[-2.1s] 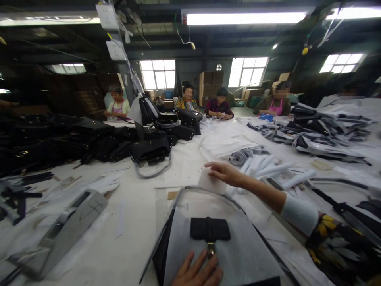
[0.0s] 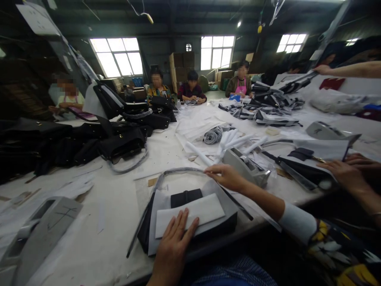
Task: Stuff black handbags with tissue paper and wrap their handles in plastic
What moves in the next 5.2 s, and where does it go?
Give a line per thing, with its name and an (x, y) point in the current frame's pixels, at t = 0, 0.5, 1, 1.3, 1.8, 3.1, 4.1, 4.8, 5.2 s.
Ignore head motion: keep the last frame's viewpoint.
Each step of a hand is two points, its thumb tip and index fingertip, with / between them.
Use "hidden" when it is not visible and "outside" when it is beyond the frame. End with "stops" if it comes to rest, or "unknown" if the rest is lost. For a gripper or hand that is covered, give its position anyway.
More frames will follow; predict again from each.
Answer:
black handbag with tissue cover: (188, 216) (188, 216) (188, 216) (188, 216) (189, 213) (187, 215) (182, 220) (168, 211) (163, 204)
flat white foam pad: (189, 215) (190, 216) (191, 216) (191, 213) (190, 210) (186, 216) (181, 219) (143, 225) hidden
white foam roll: (199, 153) (199, 153) (203, 156) (201, 145) outside hidden hidden (195, 231) (183, 217)

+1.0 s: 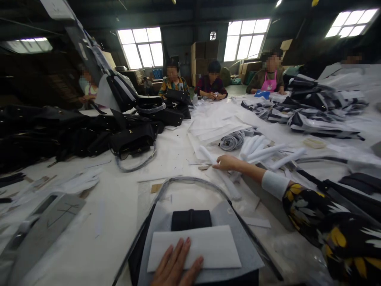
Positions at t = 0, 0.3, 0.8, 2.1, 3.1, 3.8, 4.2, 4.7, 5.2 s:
black handbag with tissue cover: (193, 242) (193, 242) (192, 241) (189, 243) (182, 251) (166, 242) (161, 230) (161, 229) (160, 224)
flat white foam pad: (194, 249) (195, 246) (194, 241) (188, 248) (181, 253) (128, 265) hidden hidden hidden
white foam roll: (219, 171) (225, 189) outside hidden hidden outside outside outside outside
left hand: (184, 271)/(201, 257) (177, 274)/(202, 256) (179, 267)/(203, 251) (199, 272)/(210, 251) (190, 276)/(205, 262) (168, 262)/(157, 254) (162, 258)/(144, 247) (159, 258)/(142, 248) (156, 256)/(140, 244)
right hand: (212, 162)/(218, 163) (221, 171)/(219, 159) outside (235, 266)/(220, 257) (248, 271)/(236, 265) (253, 228)/(248, 223) (210, 187)/(207, 183) (216, 171)/(216, 167) (192, 161)/(193, 157)

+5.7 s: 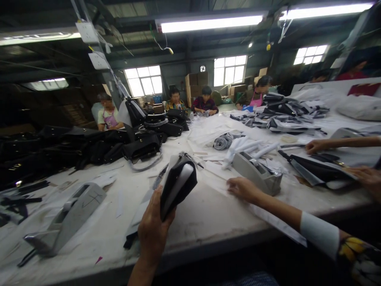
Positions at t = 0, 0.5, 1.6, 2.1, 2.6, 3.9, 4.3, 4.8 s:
black handbag with tissue cover: (170, 191) (167, 191) (169, 190) (173, 191) (183, 207) (178, 213) (177, 214) (178, 217)
flat white foam pad: hidden hidden hidden (158, 189) (181, 202) (179, 211) (177, 213) (176, 215)
white foam roll: (179, 185) (172, 183) (174, 187) (187, 184) hidden hidden hidden hidden
translucent wrapping strip: (221, 180) (206, 229) (222, 208) (217, 228) (223, 249) (223, 247) (214, 221) (218, 232)
left hand: (170, 206)/(158, 188) (169, 204)/(154, 185) (166, 207)/(154, 188) (175, 206)/(167, 187) (191, 217)/(196, 202) (190, 225)/(196, 212) (189, 224)/(195, 211) (197, 230)/(207, 213)
right hand: (228, 191)/(228, 187) (218, 226)/(232, 247) (192, 161)/(193, 153) (200, 230)/(197, 205) (211, 227)/(202, 215) (189, 181)/(190, 178) (216, 219)/(203, 215) (225, 230)/(209, 220)

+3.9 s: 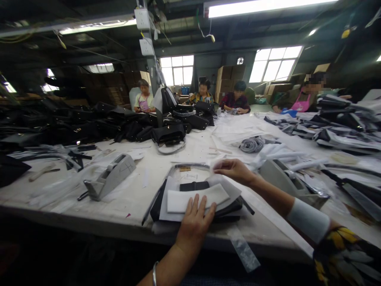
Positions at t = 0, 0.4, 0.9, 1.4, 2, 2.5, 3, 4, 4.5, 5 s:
translucent wrapping strip: (241, 245) (233, 218) (236, 230) (234, 224) (232, 224) (233, 222) (235, 228) (237, 250) (223, 205) (225, 201)
left hand: (207, 214)/(215, 204) (206, 213)/(214, 204) (213, 221)/(227, 209) (218, 222)/(226, 210) (216, 221)/(226, 209) (232, 228)/(225, 203) (223, 216)/(226, 208) stops
right hand: (214, 173)/(214, 171) (236, 218)/(224, 209) (243, 231)/(229, 215) (207, 191)/(206, 188) (240, 231)/(230, 207) (241, 219)/(232, 217) (237, 216)/(225, 211) (252, 263)/(238, 258) (209, 189)/(206, 186) (243, 214)/(233, 202)

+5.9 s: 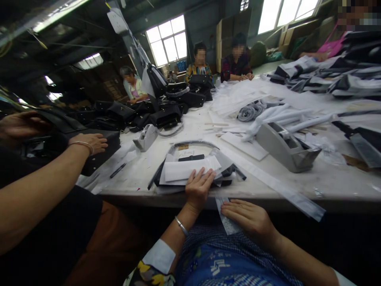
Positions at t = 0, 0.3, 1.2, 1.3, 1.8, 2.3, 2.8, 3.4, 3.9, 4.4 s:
translucent wrapping strip: (226, 213) (224, 197) (220, 174) stops
left hand: (211, 180)/(216, 173) (215, 189)/(220, 183) (212, 184)/(216, 179) (211, 185)/(218, 177) (208, 184)/(219, 176) (207, 186)/(218, 177) (208, 185)/(218, 177) (207, 186)/(217, 177) (207, 186)/(218, 178) (211, 185)/(219, 178)
right hand: (236, 217)/(222, 214) (231, 190)/(216, 191) (215, 169)/(221, 171) (216, 169)/(221, 170) (223, 159)/(227, 157) unknown

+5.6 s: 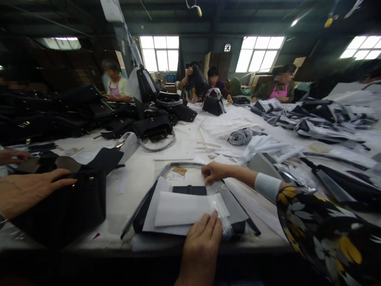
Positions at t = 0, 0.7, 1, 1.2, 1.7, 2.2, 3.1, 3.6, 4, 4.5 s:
black handbag with tissue cover: (189, 210) (192, 210) (189, 211) (190, 210) (201, 207) (200, 203) (192, 196) (191, 193) (197, 189) (186, 191)
flat white foam pad: (189, 209) (191, 208) (187, 209) (190, 211) (201, 202) (200, 201) (191, 192) (189, 186) (194, 184) (185, 185)
translucent wrapping strip: (221, 211) (222, 214) (221, 217) (221, 216) (227, 200) (227, 198) (216, 186) (212, 179) (214, 182) (207, 172)
translucent wrapping strip: (259, 208) (259, 208) (259, 208) (259, 208) (259, 208) (259, 208) (259, 208) (259, 208) (244, 195) (228, 180)
left hand: (215, 230)/(222, 220) (213, 230)/(222, 222) (216, 237)/(223, 225) (207, 246)/(216, 231) (176, 244)/(186, 215) (173, 227)/(186, 213) (167, 230)/(176, 213) (170, 228)/(173, 210) (173, 227)/(175, 208) (168, 223)/(169, 204)
right hand: (206, 186)/(207, 180) (207, 194)/(210, 193) (221, 233)/(211, 210) (230, 237)/(215, 216) (241, 233)/(233, 220) (213, 232)/(197, 223) (204, 236)/(199, 213) (225, 220)/(215, 206) unknown

